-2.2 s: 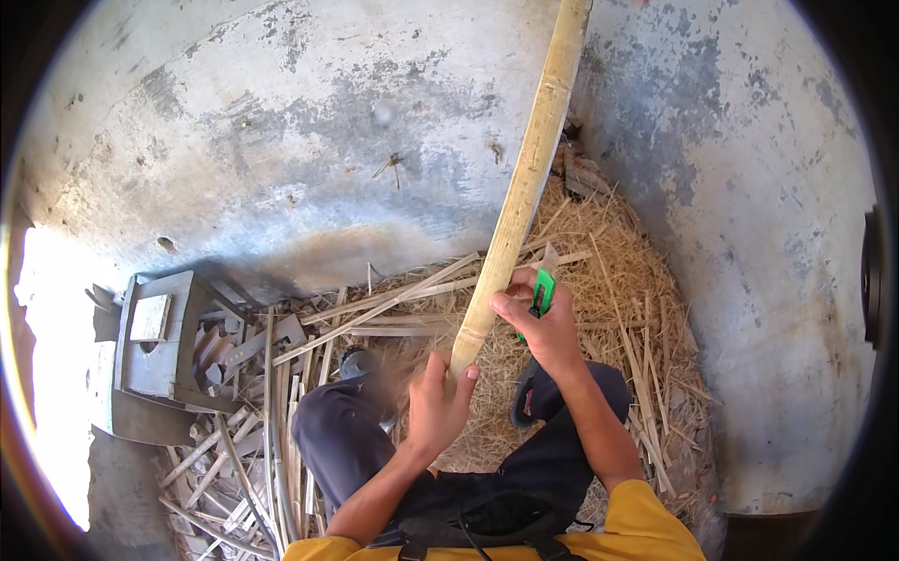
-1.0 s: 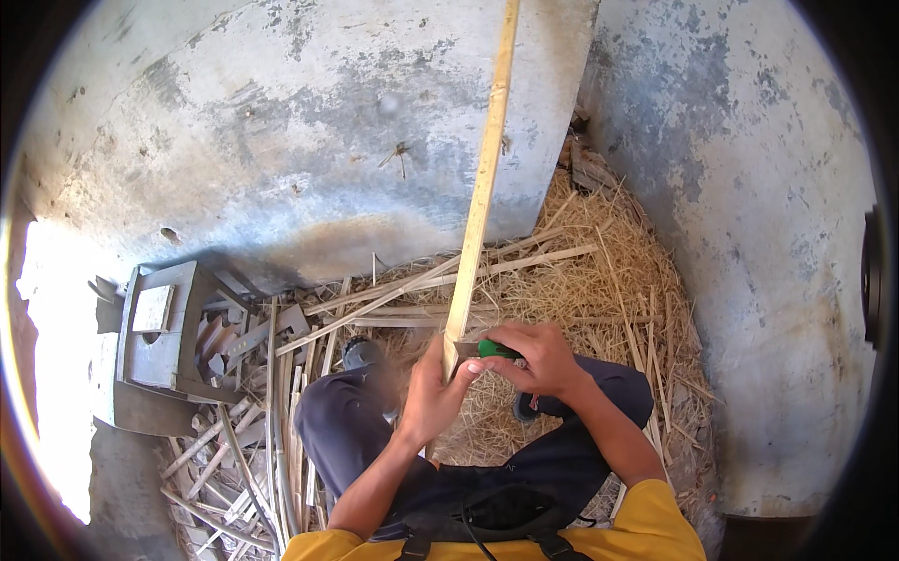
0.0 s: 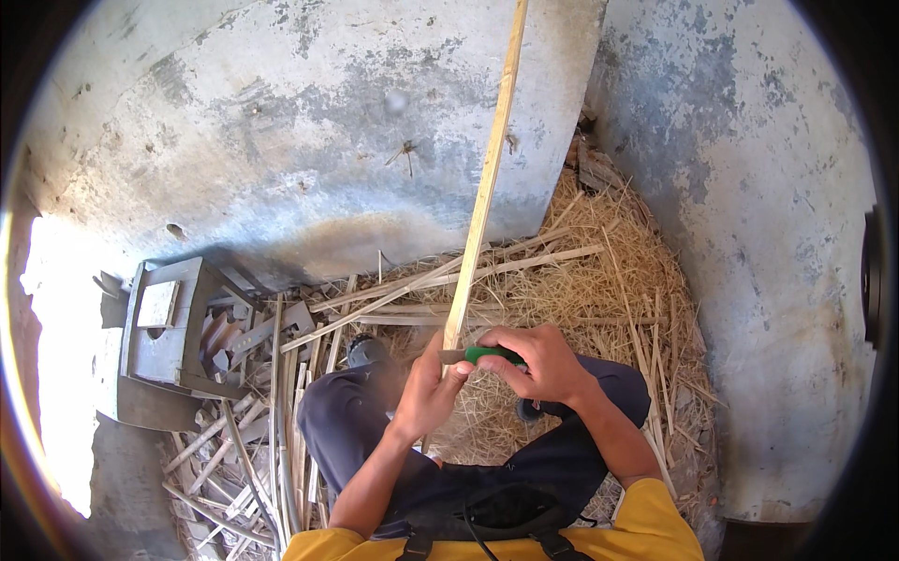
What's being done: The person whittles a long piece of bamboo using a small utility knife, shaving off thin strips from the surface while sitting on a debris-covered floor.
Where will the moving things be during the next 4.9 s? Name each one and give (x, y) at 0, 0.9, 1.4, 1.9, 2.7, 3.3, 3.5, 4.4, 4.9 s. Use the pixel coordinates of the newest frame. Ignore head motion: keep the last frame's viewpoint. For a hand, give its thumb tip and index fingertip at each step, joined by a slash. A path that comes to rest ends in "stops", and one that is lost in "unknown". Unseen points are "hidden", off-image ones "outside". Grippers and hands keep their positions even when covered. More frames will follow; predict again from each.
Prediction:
long bamboo strip: (476, 231) (477, 231) (504, 236) (481, 236) (468, 237) (459, 229) (466, 226) (498, 243) (510, 247)
green utility knife: (486, 355) (486, 352) (487, 352) (485, 358) (483, 354) (489, 342) (486, 341) (514, 303) (532, 262)
left hand: (475, 361)/(466, 340) (469, 353)/(456, 363) (480, 360)/(461, 331) (478, 362)/(452, 340) (476, 358)/(451, 345) (473, 352)/(456, 346) (473, 349)/(454, 343) (501, 342)/(484, 322) (501, 344)/(495, 323)
right hand: (481, 364)/(485, 350) (480, 359)/(486, 349) (483, 359)/(488, 347) (482, 366)/(487, 350) (476, 359)/(481, 347) (479, 346)/(484, 338) (477, 350)/(484, 338) (502, 293)/(503, 282) (527, 254)/(532, 256)

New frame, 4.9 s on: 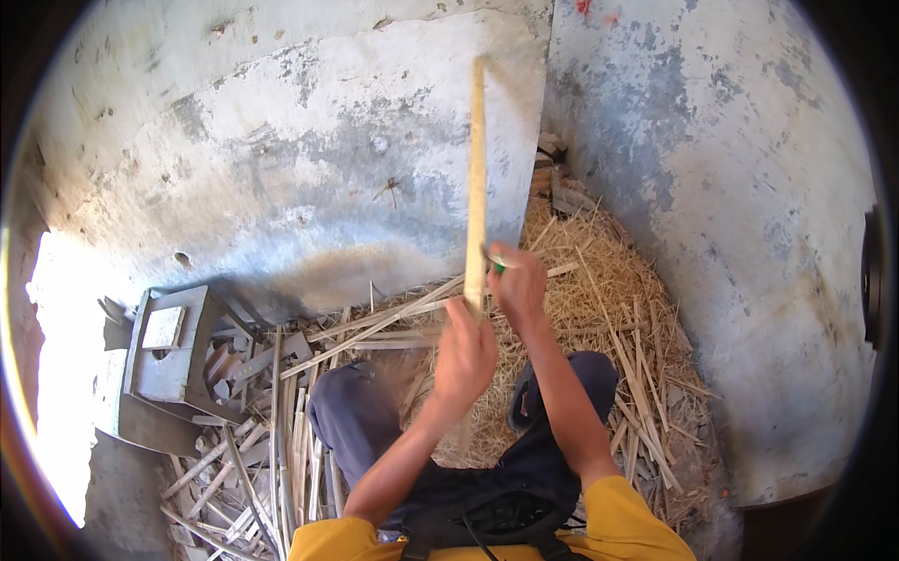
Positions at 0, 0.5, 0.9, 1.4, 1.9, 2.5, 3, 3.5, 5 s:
long bamboo strip: (475, 250) (481, 253) (487, 251) (487, 250) (498, 258) (498, 260) (495, 259) (501, 292) (491, 254)
green utility knife: (499, 266) (518, 307) (499, 332) (500, 319) (545, 264) (505, 331) (505, 312) (563, 218) (506, 318)
left hand: (476, 332)/(468, 312) (484, 353)/(482, 343) (486, 357)/(482, 341) (489, 347)/(481, 339) (487, 373)/(481, 365) (485, 374)/(477, 355) (486, 370)/(471, 356) (472, 399)/(464, 380) (495, 355)/(479, 349)
right hand: (494, 260)/(498, 261) (509, 300)/(508, 295) (481, 333)/(494, 321) (484, 309)/(500, 309) (528, 265)/(525, 256) (499, 331)/(500, 316) (498, 307)/(504, 306) (560, 220)/(553, 225) (503, 314)/(506, 312)

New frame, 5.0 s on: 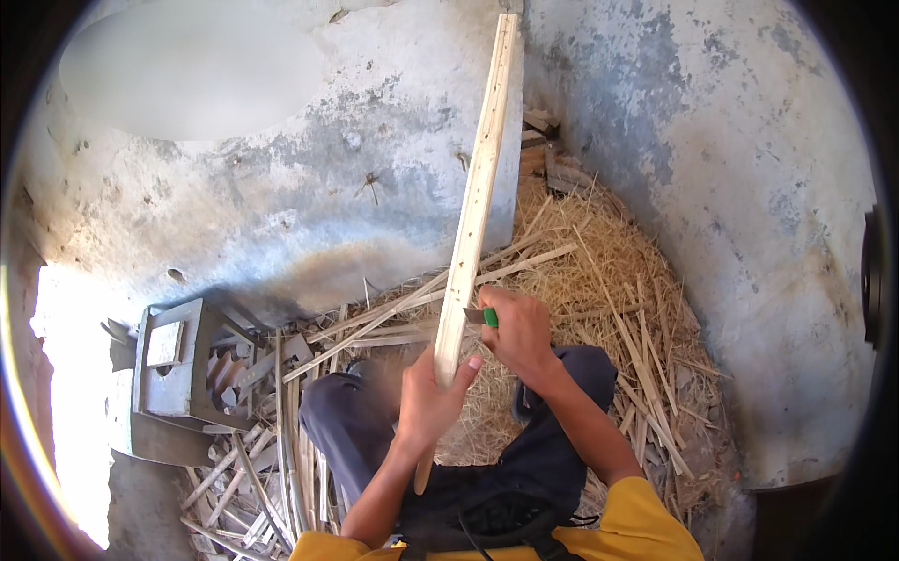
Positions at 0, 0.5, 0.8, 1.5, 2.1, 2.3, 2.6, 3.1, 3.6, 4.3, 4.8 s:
long bamboo strip: (468, 250) (478, 270) (436, 283) (450, 275) (438, 297) (429, 286) (461, 295) (440, 284) (448, 334) (463, 309) (466, 311)
green utility knife: (490, 317) (508, 254) (555, 198) (468, 314) (547, 210) (504, 293) (477, 322) (463, 295) (520, 183) (528, 261) (528, 265)
left hand: (478, 359)/(462, 351) (467, 381)/(453, 381) (436, 392)/(426, 387) (448, 373)/(432, 369) (432, 400)/(422, 394) (432, 383)/(421, 377) (454, 386)/(444, 379) (434, 385)/(418, 376) (431, 427)/(418, 423) (448, 426)/(431, 413) (465, 344)/(462, 326)
right hand: (487, 313)/(490, 310) (504, 244)/(505, 249) (542, 202)/(540, 206) (462, 308)/(469, 300) (536, 216)/(537, 224) (498, 287)/(495, 287) (473, 320)/(468, 301) (457, 293)/(465, 283) (518, 186)/(519, 199) (496, 246)/(489, 245) (498, 249)/(490, 244)

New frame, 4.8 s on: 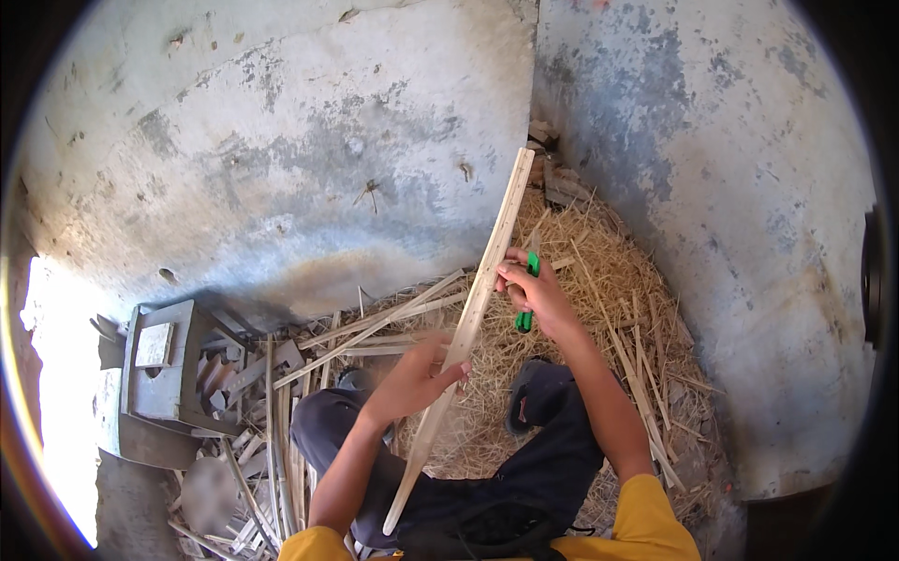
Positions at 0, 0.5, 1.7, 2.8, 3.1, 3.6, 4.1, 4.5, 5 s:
long bamboo strip: (466, 330) (441, 333) (485, 296) (448, 308) (431, 325) (431, 324) (427, 338) (434, 359) (417, 321)
green utility knife: (530, 285) (481, 314) (528, 276) (468, 330) (455, 322) (457, 299) (461, 269) (510, 224) (462, 285)
left hand: (465, 363)/(461, 344) (444, 350)/(454, 343) (464, 386)/(461, 379) (449, 357)/(438, 361) (440, 355)/(429, 364) (436, 364)/(424, 366) (429, 383)/(412, 382) (423, 429)/(407, 428) (408, 383)/(406, 401)
right hand: (500, 268)/(492, 261) (471, 317)/(476, 311) (498, 257)/(486, 261) (469, 329)/(472, 322) (462, 322)/(462, 316) (462, 299)/(461, 293) (463, 271)/(462, 270) (507, 231)/(507, 241) (461, 284)/(458, 283)

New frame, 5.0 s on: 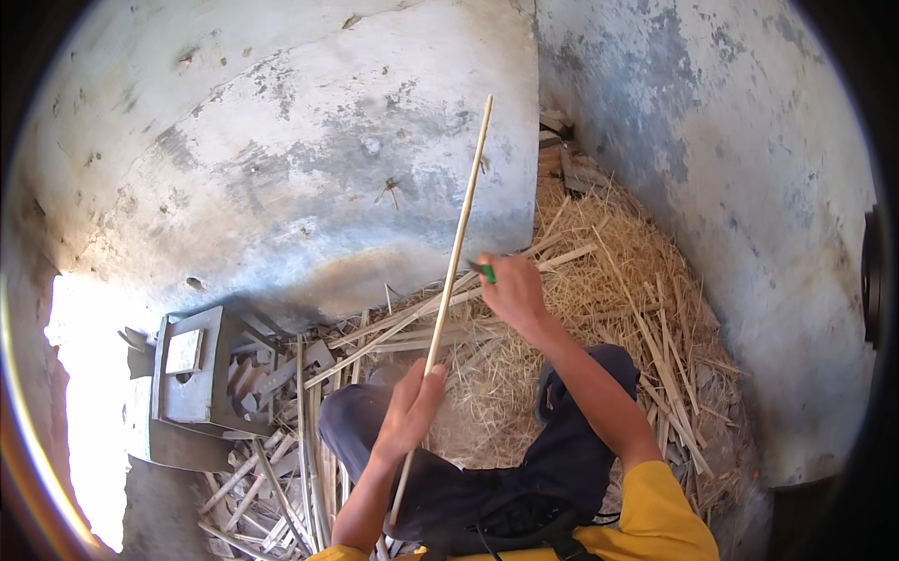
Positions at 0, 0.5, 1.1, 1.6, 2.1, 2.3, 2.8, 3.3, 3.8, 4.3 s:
long bamboo strip: (444, 309) (470, 291) (461, 292) (445, 293) (459, 315) (458, 318) (467, 339) (420, 321) (450, 294) (451, 293)
green utility knife: (487, 272) (484, 305) (474, 317) (465, 318) (484, 252) (483, 250) (517, 241) (502, 250) (473, 311) (467, 314)
left hand: (437, 369)/(436, 387) (465, 353)/(461, 363) (464, 343)/(458, 346) (459, 338)/(451, 340) (465, 353)/(456, 359) (463, 358)/(454, 364) (461, 409)/(449, 415) (422, 377)/(413, 388) (459, 352)/(440, 353) (460, 339)/(446, 345)
right hand: (486, 272)/(483, 271) (485, 310)/(480, 292) (475, 322)/(474, 309) (467, 317)/(472, 310) (488, 256)/(490, 258) (487, 254)/(488, 255) (493, 235)/(493, 245) (496, 252)/(497, 256) (470, 315)/(472, 304) (459, 313)/(469, 302)

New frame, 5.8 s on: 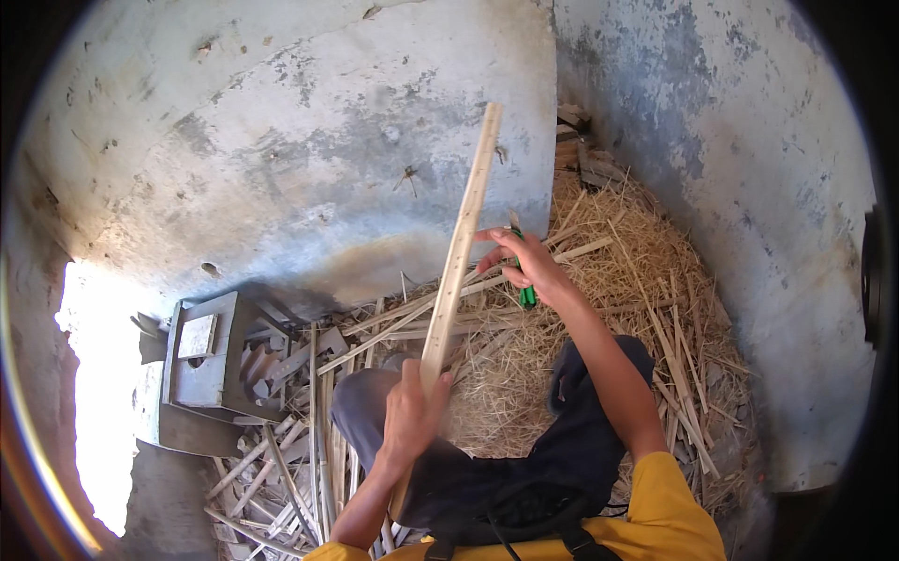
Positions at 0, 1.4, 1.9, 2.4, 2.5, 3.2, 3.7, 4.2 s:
long bamboo strip: (444, 309) (495, 225) (480, 228) (469, 231) (469, 230) (549, 233) (463, 218) (459, 221)
green utility knife: (523, 273) (531, 296) (506, 317) (498, 310) (497, 308) (538, 203) (490, 301) (487, 294)
left hand: (448, 377)/(427, 375) (479, 333)/(486, 351) (474, 328)/(487, 345) (472, 320)/(483, 343) (471, 319)/(481, 343) (501, 352)/(503, 375) (460, 317)/(476, 347) (468, 320)/(478, 352)
right hand: (494, 235)/(479, 243) (530, 290)/(527, 288) (504, 312)/(497, 300) (497, 310)/(494, 290) (495, 306)/(494, 290) (528, 201)/(527, 214) (481, 297)/(484, 287) (477, 295)/(489, 281)

